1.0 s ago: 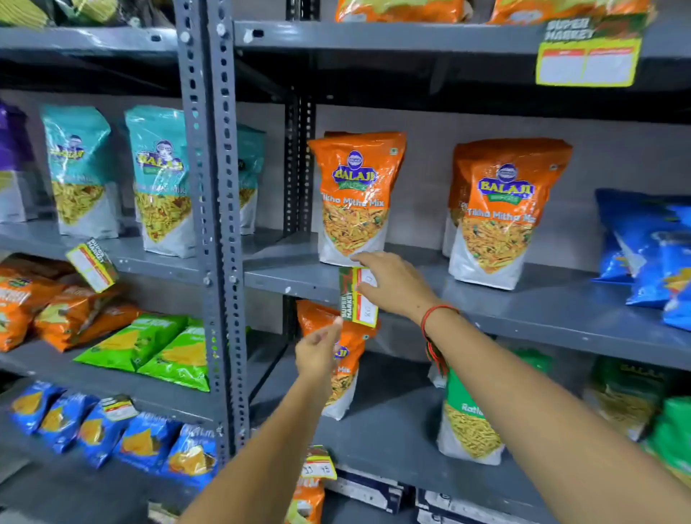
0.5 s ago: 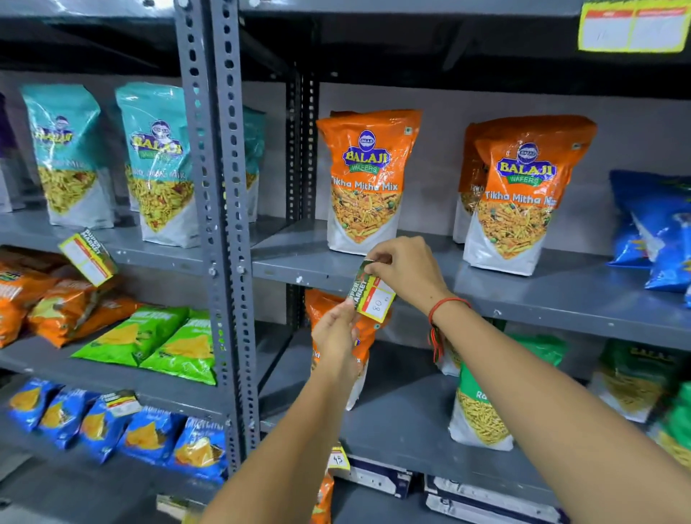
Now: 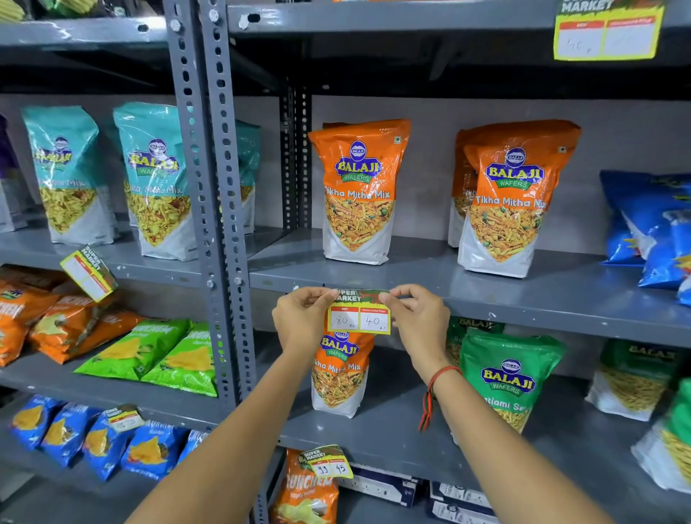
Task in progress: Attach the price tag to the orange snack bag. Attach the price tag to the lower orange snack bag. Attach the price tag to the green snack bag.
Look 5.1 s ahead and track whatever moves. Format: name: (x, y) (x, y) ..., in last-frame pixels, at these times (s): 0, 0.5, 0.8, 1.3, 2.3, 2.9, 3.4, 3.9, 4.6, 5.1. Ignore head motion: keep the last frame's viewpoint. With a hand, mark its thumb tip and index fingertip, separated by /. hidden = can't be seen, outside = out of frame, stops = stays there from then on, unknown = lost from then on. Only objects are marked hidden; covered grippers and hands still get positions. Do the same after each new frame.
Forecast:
left hand: (334, 287)/(329, 295) (334, 282)/(327, 290) (329, 281)/(311, 298) (290, 384)/(291, 399) (305, 460)/(305, 463) (310, 443)/(306, 452) (306, 437)/(301, 449) (437, 394)/(432, 400) outside outside
right hand: (382, 294)/(389, 302) (380, 289)/(386, 299) (384, 292)/(408, 303) (363, 409)/(367, 402) (329, 455)/(325, 458) (329, 448)/(343, 443) (362, 447)/(367, 441) (477, 415)/(479, 411) outside outside

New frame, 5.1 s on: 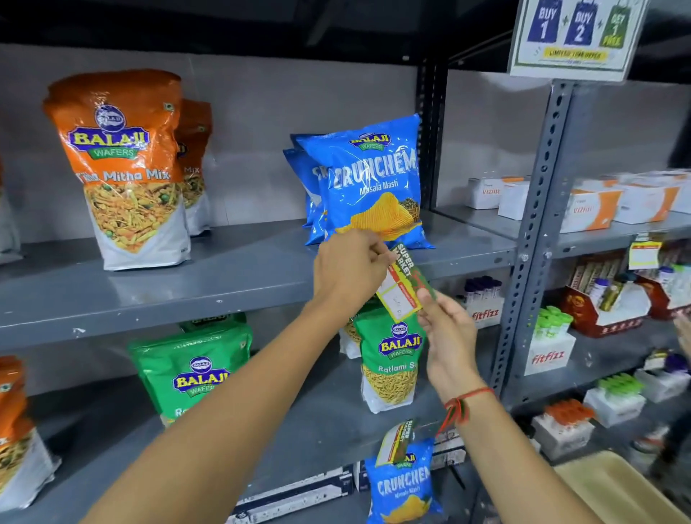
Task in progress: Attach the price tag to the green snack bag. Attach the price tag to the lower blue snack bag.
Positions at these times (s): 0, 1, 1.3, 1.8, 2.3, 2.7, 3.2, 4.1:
yellow-green price tag marked 40/20: (402, 283) (386, 293) stops
yellow-green price tag: (394, 443) (394, 443) (394, 443) (394, 443) (408, 435) (403, 455) (409, 460) (401, 454)
left hand: (394, 252)/(384, 262) (360, 278)/(358, 299) (359, 279)/(355, 301) (386, 391)/(384, 399) (405, 424)/(404, 425) (403, 420)/(399, 426) (390, 443)/(390, 452) (379, 438)/(372, 471)
right hand: (419, 294)/(420, 289) (405, 270)/(413, 272) (410, 270)/(427, 276) (439, 409)/(446, 409) (405, 474)/(398, 467) (416, 469)/(415, 465) (427, 442)/(427, 442) (417, 432)/(426, 444)

